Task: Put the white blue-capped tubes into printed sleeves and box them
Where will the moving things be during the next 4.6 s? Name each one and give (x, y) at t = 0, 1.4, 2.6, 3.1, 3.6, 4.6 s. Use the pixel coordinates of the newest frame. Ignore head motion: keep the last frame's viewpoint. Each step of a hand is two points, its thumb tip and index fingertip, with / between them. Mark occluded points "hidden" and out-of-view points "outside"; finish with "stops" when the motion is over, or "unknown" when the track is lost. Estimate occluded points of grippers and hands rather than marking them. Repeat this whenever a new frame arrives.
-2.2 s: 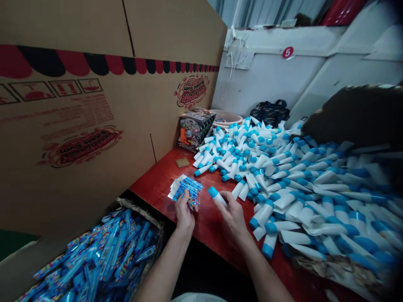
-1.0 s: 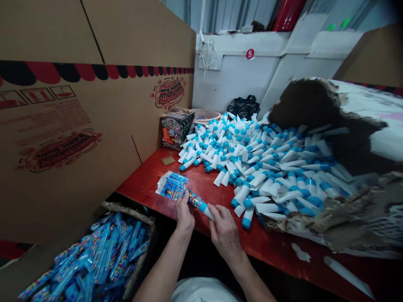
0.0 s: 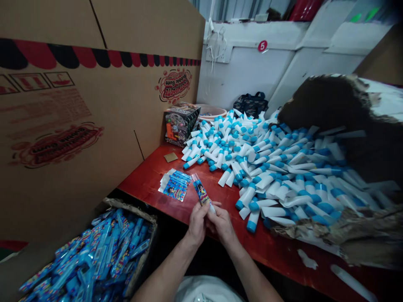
blue printed sleeve: hidden hidden (208, 203) (202, 191) (201, 190) (194, 183)
left hand: (208, 200)/(213, 202) (118, 231)/(105, 229) (208, 197)/(206, 198) (203, 184)/(201, 184) unknown
right hand: (205, 208)/(206, 219) (178, 196)/(178, 199) (212, 199)/(211, 204) (205, 192)/(208, 196) (205, 184)/(205, 190) (218, 180)/(215, 180)

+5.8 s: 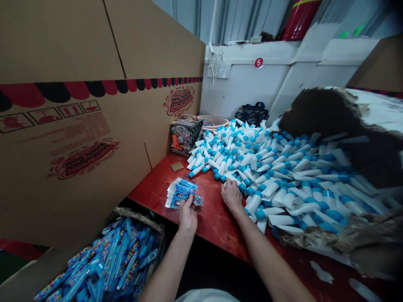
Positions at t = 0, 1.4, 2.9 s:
blue printed sleeve: (193, 200) (202, 199) (207, 205)
white tube with blue cap: hidden (224, 197) (215, 215)
left hand: (193, 194)/(191, 196) (202, 193)/(200, 195) (206, 197)/(209, 197)
right hand: (223, 186)/(225, 183) (230, 195)/(231, 190) (219, 223)/(215, 226)

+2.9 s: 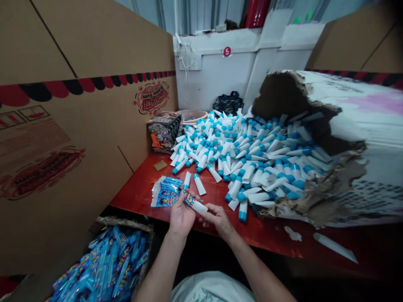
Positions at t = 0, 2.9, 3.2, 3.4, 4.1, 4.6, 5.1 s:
blue printed sleeve: hidden hidden hidden hidden (166, 200) (169, 201) (186, 208)
right hand: (200, 212)/(198, 216) (266, 231)/(267, 224) (295, 235)/(288, 225) (287, 237)/(287, 225) (176, 205)/(170, 202) (178, 203)/(177, 205) (195, 206)/(195, 204)

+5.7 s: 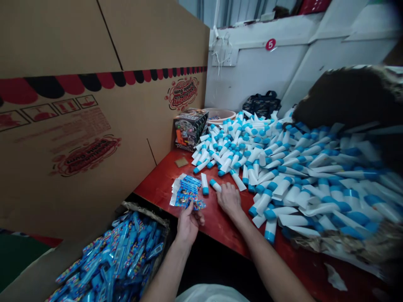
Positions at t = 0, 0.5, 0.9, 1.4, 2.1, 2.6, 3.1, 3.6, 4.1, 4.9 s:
white tube with blue cap: (216, 186) (219, 211) (226, 215) (222, 219) (220, 217) (216, 213) (212, 214) (208, 218) (188, 221) hidden
blue printed sleeve: (195, 204) (197, 205) (202, 208) (201, 210) (205, 209) (207, 204) (200, 202) (208, 217) (188, 222) hidden
left hand: (194, 200)/(197, 205) (196, 200)/(197, 201) (200, 203)/(198, 201) (200, 205)/(197, 202) (200, 204)/(203, 203) (209, 206)/(220, 207) (203, 203)/(218, 203) (205, 204)/(208, 202) (192, 214)/(190, 213) (178, 218)/(180, 214)
right hand: (219, 190)/(220, 188) (224, 219)/(220, 210) (232, 225)/(229, 215) (233, 227)/(228, 216) (226, 226)/(222, 214) (217, 221)/(214, 212) (217, 222)/(217, 230) (212, 230)/(214, 237) (197, 231)/(201, 241) (195, 207)/(194, 209)

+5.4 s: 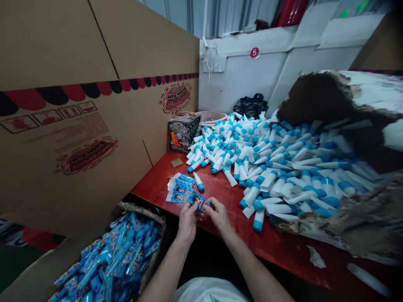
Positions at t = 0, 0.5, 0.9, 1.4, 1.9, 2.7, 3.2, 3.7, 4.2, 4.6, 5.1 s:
white tube with blue cap: (198, 181) (197, 179) (203, 189) (206, 204) (210, 208) (201, 211) (184, 209) (124, 226) hidden hidden hidden
blue printed sleeve: (198, 200) (183, 197) (179, 197) (186, 198) (198, 201) (195, 202) (183, 207) (124, 225) hidden hidden hidden
blue printed sleeve: hidden hidden hidden hidden hidden hidden hidden (179, 198) (187, 201) (194, 202) (201, 204)
left hand: (198, 202)/(197, 202) (184, 193)/(185, 196) (172, 195)/(174, 198) (187, 194)/(186, 196) (196, 197)/(200, 197) (199, 201)/(201, 196) (183, 205)/(185, 201) (131, 226)/(124, 221) (182, 210)/(181, 207) (178, 218)/(177, 216) (205, 202)/(205, 205)
right hand: (203, 205)/(202, 204) (197, 186)/(193, 187) (205, 189)/(201, 187) (210, 210)/(207, 198) (214, 214)/(211, 200) (202, 211)/(202, 218) (185, 217)/(191, 222) (185, 200)/(186, 200) (195, 202)/(195, 200) (200, 211)/(199, 211) (213, 215)/(209, 203)

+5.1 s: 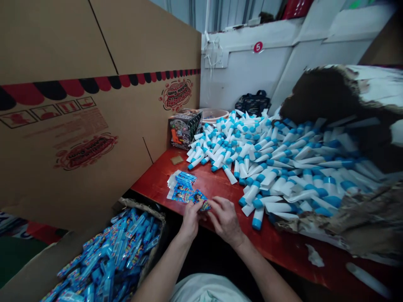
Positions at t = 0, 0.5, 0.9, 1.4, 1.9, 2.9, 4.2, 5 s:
white tube with blue cap: (229, 174) (229, 174) (229, 174) (214, 178) (209, 191) (201, 193) (194, 207) (122, 231)
blue printed sleeve: (200, 200) (203, 187) (200, 185) (188, 186) (192, 189) (191, 187) (193, 207) (122, 231)
white tube with blue cap: (258, 217) (258, 217) (258, 217) (258, 217) (258, 217) (258, 217) (258, 217) (237, 223)
left hand: (204, 199)/(204, 202) (206, 185)/(203, 189) (201, 180)/(201, 180) (188, 182)/(191, 186) (190, 186)/(195, 189) (193, 186)/(199, 187) (190, 195)/(192, 195) (134, 232)/(124, 228)
right hand: (212, 211)/(208, 199) (211, 191)/(215, 201) (208, 184)/(211, 195) (215, 180)/(215, 179) (212, 196)/(208, 186) (202, 199)/(201, 184) (197, 212)/(199, 220) (239, 226)/(234, 216)

